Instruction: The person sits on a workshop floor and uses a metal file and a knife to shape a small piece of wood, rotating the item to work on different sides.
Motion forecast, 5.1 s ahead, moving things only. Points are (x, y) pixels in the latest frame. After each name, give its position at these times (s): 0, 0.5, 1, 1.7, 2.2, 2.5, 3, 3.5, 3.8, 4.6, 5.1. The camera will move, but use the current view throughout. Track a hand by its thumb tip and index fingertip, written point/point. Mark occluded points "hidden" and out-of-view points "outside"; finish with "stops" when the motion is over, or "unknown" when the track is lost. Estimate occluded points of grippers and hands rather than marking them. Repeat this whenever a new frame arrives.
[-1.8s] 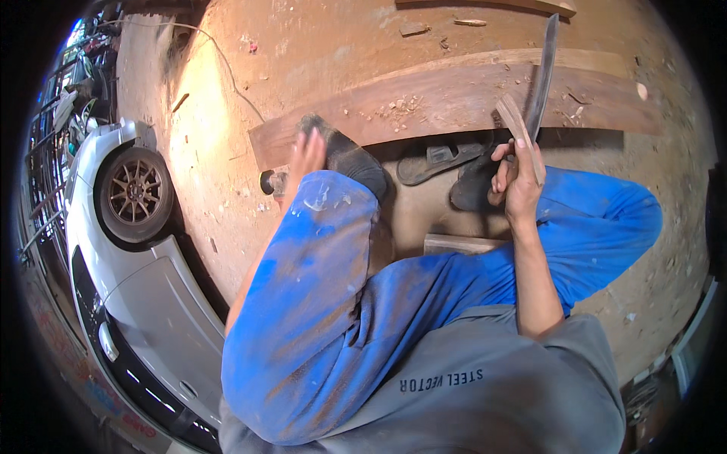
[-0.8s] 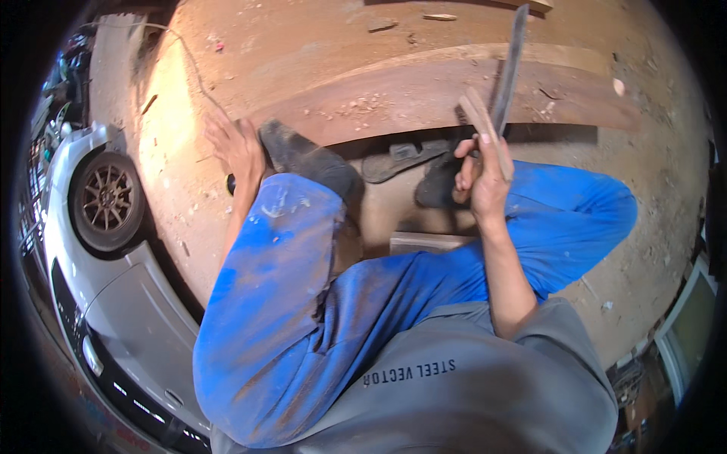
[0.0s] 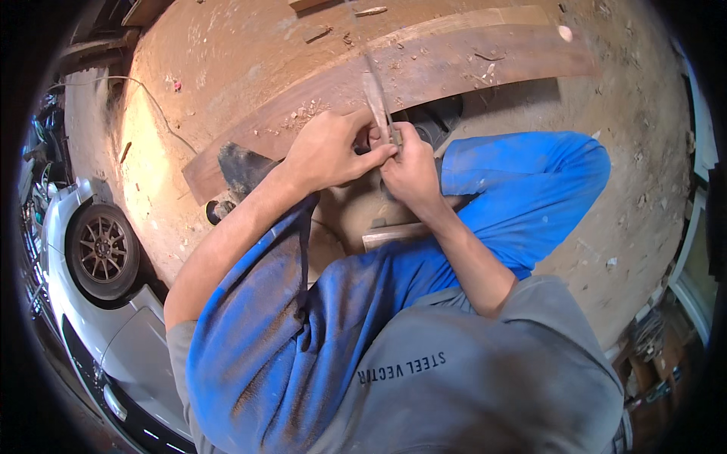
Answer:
long knife with wooden handle: (373, 75) (369, 91) (368, 82) (372, 78) (381, 66) (371, 75) (361, 84) (367, 74) (378, 81) stops
small piece of wood: (377, 108) (349, 125) (361, 97) (370, 93) (367, 94) (365, 99) (366, 96) (365, 98) (379, 92) stops
left hand: (391, 153)/(367, 135) (334, 132)/(332, 129) (346, 110)/(352, 96) (356, 100)/(364, 90) (349, 100)/(357, 90) (345, 106)/(356, 97) (337, 110)/(351, 98) (336, 107)/(351, 98) (340, 113)/(352, 104) (353, 106)/(368, 95) (357, 100)/(371, 91)
right hand: (376, 139)/(383, 131) (375, 140)/(383, 142) (388, 132)/(377, 144) (403, 125)/(389, 138) (405, 122)/(399, 140) (399, 127)/(394, 145) (388, 134)/(389, 146) (392, 129)/(392, 147) (403, 130)/(399, 145) (391, 129)/(397, 148) (400, 126)/(399, 150)

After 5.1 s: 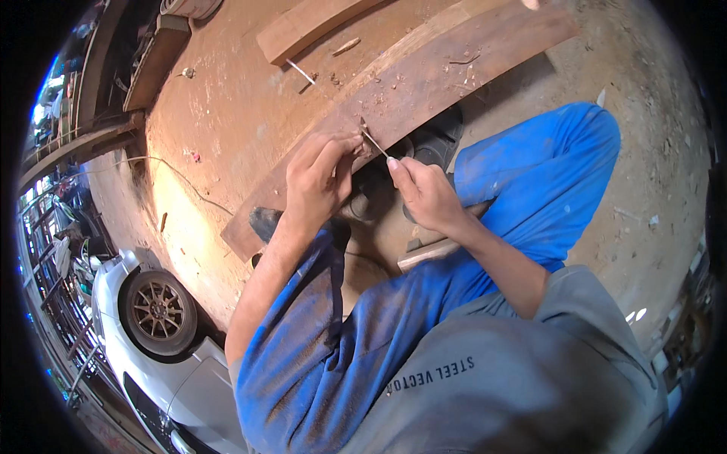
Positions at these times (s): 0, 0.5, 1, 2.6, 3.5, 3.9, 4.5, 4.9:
long knife with wooden handle: (357, 126) (377, 119) (366, 130) (373, 125) (378, 139) (406, 84) (353, 122) (338, 145)
small piece of wood: (359, 138) (360, 136) (361, 136) (362, 145) (355, 139) (346, 144) (332, 152) (334, 152)
left hand: (347, 149)/(355, 139) (347, 154)/(357, 142) (344, 156)/(354, 149) (354, 154)/(363, 143) (357, 173)/(371, 158) (339, 173)/(348, 161) (317, 170)/(325, 163) (320, 171)/(325, 163)
right hand: (393, 161)/(402, 181) (411, 142)/(402, 185) (398, 169)/(407, 185) (411, 146)/(404, 189) (409, 152)/(405, 186) (412, 161)/(412, 188) (398, 185)/(409, 202) (380, 198)/(390, 210)

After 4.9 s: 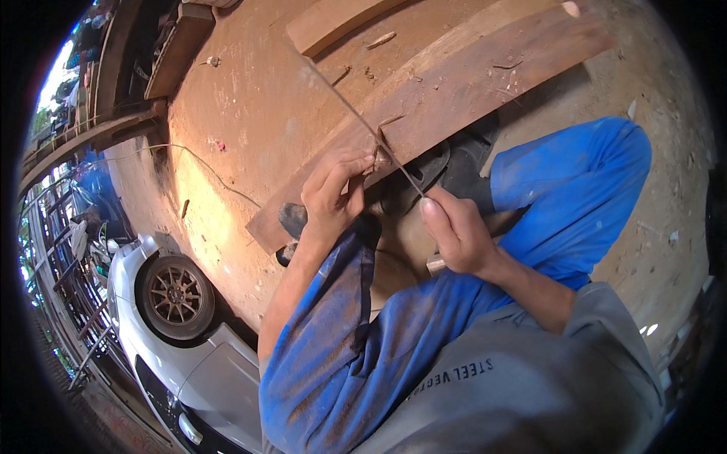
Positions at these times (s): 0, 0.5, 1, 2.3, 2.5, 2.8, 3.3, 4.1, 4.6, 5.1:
long knife with wooden handle: (381, 144) (388, 150) (388, 142) (391, 146) (403, 109) (391, 151) (387, 148) (377, 158) (377, 146) (401, 142)
left hand: (360, 169)/(366, 162) (357, 163)/(362, 155) (357, 159)/(364, 149) (356, 158)/(362, 149) (354, 161)/(359, 151) (350, 160)/(355, 150) (353, 173)/(363, 164) (350, 178)/(360, 168) (351, 176)/(361, 165) (359, 165)/(360, 154)
right hand: (422, 203)/(430, 215) (419, 191)/(431, 206) (420, 180)/(438, 201) (425, 165)/(425, 201) (436, 138)/(419, 189) (417, 188)/(426, 203) (420, 185)/(430, 199) (410, 187)/(424, 204) (418, 191)/(434, 210) (435, 185)/(443, 198)

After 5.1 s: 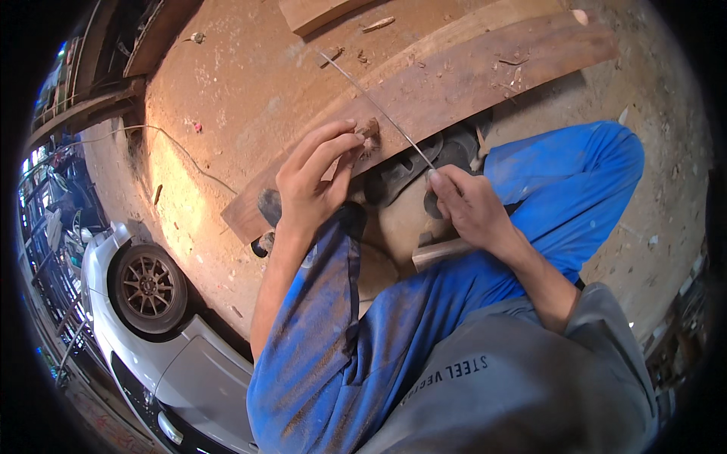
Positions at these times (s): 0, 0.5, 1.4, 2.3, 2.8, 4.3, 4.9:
long knife with wooden handle: (398, 128) (422, 94) (377, 125) (380, 149) (361, 158) (403, 105) (407, 85)
small piece of wood: (367, 131) (373, 139) (371, 142) (368, 145) (376, 140) (382, 127) (383, 124)
left hand: (352, 149)/(357, 138) (361, 154)/(360, 144) (358, 157)/(361, 146) (351, 171)/(359, 165) (357, 181)/(368, 166) (369, 159)/(381, 150) (372, 165)/(386, 147)
right hand: (432, 175)/(437, 189) (451, 166)/(447, 193) (419, 178)/(427, 199) (417, 184)/(429, 203) (417, 203)/(429, 221) (442, 167)/(452, 194) (443, 167)/(454, 194)

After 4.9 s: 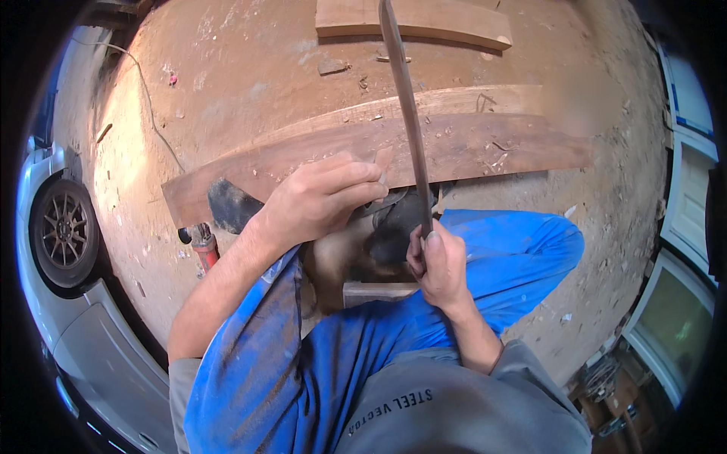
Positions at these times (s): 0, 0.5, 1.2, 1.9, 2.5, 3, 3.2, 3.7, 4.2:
long knife with wooden handle: (413, 136) (400, 167) (383, 161) (384, 160) (389, 160) (383, 167) (388, 160) (376, 169) (390, 158)
left hand: (355, 200)/(379, 189) (352, 196)/(375, 186) (349, 196)/(375, 185) (351, 202)/(372, 189) (353, 197)/(374, 189) (356, 192)/(374, 186) (353, 189)/(371, 183) (358, 186)/(370, 180) (372, 199)/(386, 193)
right hand: (420, 223)/(416, 248) (415, 221)/(410, 243) (403, 219)/(405, 235) (400, 213)/(405, 226) (405, 216)/(407, 229) (404, 218)/(407, 232) (402, 218)/(406, 230) (396, 220)/(405, 232) (417, 223)/(417, 245)

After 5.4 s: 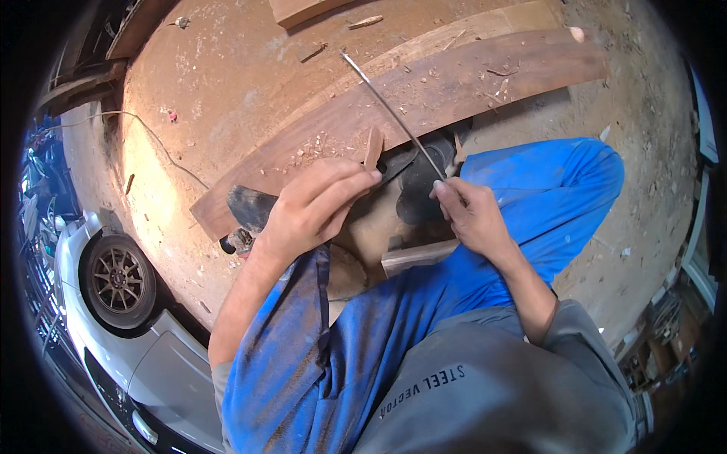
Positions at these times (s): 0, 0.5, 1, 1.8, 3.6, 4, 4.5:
long knife with wooden handle: (409, 134) (383, 147) (390, 140) (393, 129) (384, 108) (371, 114) (358, 134)
small piece of wood: (373, 152) (377, 146) (373, 143) (354, 115) (332, 128) (329, 131) (332, 140)
left hand: (353, 199)/(371, 177) (355, 182)/(372, 165) (359, 174)/(374, 161) (340, 122)/(351, 107) (305, 136)/(315, 128) (308, 143)/(311, 136) (307, 163)/(318, 154)
right hand: (438, 182)/(438, 196) (424, 193)/(431, 202) (422, 189)/(431, 201) (428, 191)/(430, 202) (408, 192)/(406, 207) (400, 189)/(406, 207) (395, 199)/(400, 210)

